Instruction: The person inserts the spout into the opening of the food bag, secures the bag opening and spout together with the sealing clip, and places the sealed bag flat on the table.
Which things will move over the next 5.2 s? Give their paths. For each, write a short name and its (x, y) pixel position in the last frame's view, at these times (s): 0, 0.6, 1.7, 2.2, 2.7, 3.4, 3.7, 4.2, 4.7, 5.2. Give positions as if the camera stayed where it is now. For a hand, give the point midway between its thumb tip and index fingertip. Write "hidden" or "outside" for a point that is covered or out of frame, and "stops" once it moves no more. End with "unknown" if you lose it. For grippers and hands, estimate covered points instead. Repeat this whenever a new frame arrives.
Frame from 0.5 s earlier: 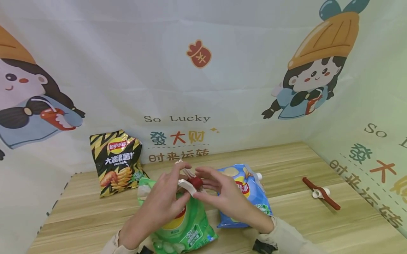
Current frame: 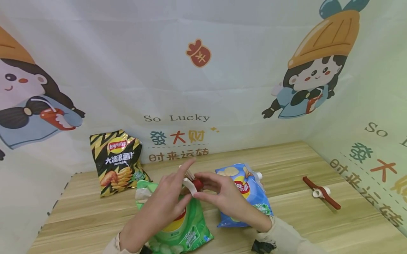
green chip bag: (179, 222) (176, 222) (176, 219) (175, 220) (170, 220) (172, 220) (173, 221) (169, 220) (173, 224) (174, 224)
white sealing clip: (189, 183) (190, 179) (192, 185) (191, 183) (193, 186) (193, 185) (192, 191) stops
left hand: (192, 174) (185, 169) (187, 174) (189, 171) (184, 169) (186, 172) (184, 177) (182, 188) (187, 192) (188, 189)
right hand: (189, 180) (191, 179) (190, 184) (191, 182) (194, 181) (196, 180) (197, 183) (194, 183) (194, 183) (191, 189)

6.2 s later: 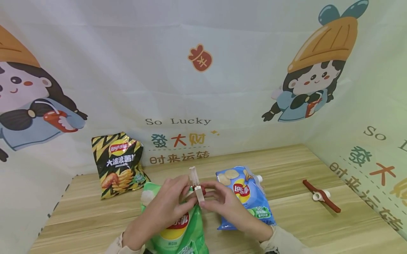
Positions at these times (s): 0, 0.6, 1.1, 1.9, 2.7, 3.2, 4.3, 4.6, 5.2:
white sealing clip: (196, 187) (194, 187) (198, 186) (197, 183) (195, 182) (195, 185) (193, 190) (192, 191) (188, 187)
left hand: (188, 191) (188, 189) (196, 188) (191, 184) (187, 178) (190, 179) (191, 184) (190, 184) (183, 175)
right hand: (196, 188) (193, 187) (194, 185) (195, 183) (194, 181) (193, 183) (188, 190) stops

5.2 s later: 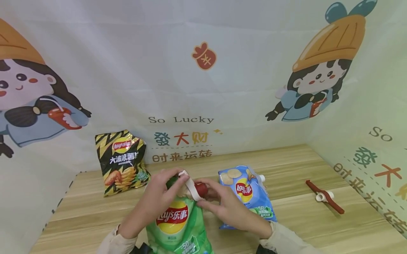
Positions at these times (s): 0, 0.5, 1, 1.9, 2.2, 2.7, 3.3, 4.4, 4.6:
green chip bag: (178, 217) (182, 207) (185, 205) (184, 202) (187, 204) (185, 210) stops
white sealing clip: (191, 186) (200, 174) (201, 172) (214, 187) stops
red-capped spout: (200, 188) (208, 177) (209, 173) (215, 183) stops
left hand: (186, 174) (164, 164) (164, 181) (171, 177) (177, 186) (165, 181) (129, 167) (113, 165) (115, 168)
right hand: (191, 188) (199, 176) (200, 170) (187, 211) (188, 212) (186, 203) (162, 184) (140, 176) (141, 176)

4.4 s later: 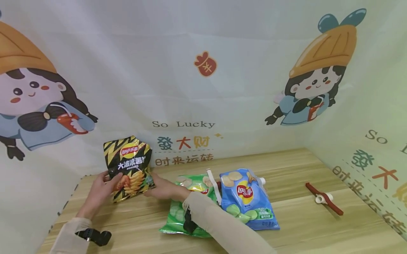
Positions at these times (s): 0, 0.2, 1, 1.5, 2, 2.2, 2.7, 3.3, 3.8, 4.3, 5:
black and yellow chip bag: (129, 169) (128, 169) (131, 163) (156, 169) (180, 194) (188, 206) (196, 220) (198, 223) (201, 216) stops
red sealing clip: (324, 198) (324, 198) (324, 198) (324, 198) (324, 198) (324, 198) (324, 198) (324, 198) (324, 198) (324, 198) (300, 188)
left hand: (117, 168) (119, 171) (120, 167) (144, 173) (167, 189) (172, 198) (179, 209) (181, 217) (181, 217) (182, 212) (164, 199)
right hand: (144, 179) (145, 179) (152, 175) (178, 177) (203, 199) (208, 215) (211, 232) (233, 208) (276, 171) (299, 180) (290, 187)

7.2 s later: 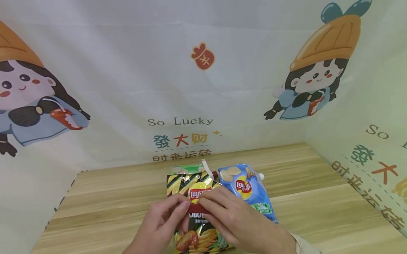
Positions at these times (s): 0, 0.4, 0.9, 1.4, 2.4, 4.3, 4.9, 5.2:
white spout: hidden hidden (217, 200) (213, 203) (206, 222) (226, 179) (227, 175) (227, 174)
left hand: (186, 202) (187, 201) (190, 198) (185, 196) (183, 200) (187, 247) (186, 203) (189, 184)
right hand: (194, 206) (196, 205) (197, 204) (205, 198) (201, 217) (221, 176) (222, 170) (222, 169)

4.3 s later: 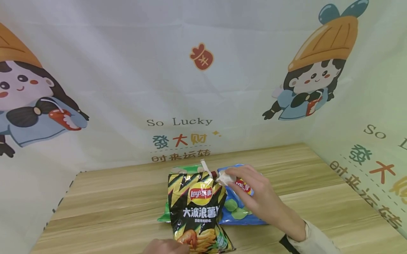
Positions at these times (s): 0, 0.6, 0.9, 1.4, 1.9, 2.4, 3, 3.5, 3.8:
black and yellow chip bag: (198, 212) (198, 212) (200, 212) (200, 212) (197, 214) (196, 216) (195, 220) stops
white spout: (225, 179) (226, 175) (225, 175) (224, 176) (222, 180) (218, 184) (216, 192) stops
left hand: (186, 248) (185, 203) (188, 185) (194, 173) (192, 173) (192, 177) (200, 190) (201, 194) (201, 194)
right hand: (220, 176) (221, 170) (221, 169) (219, 171) (216, 173) (214, 177) (212, 185) (209, 187) (209, 187)

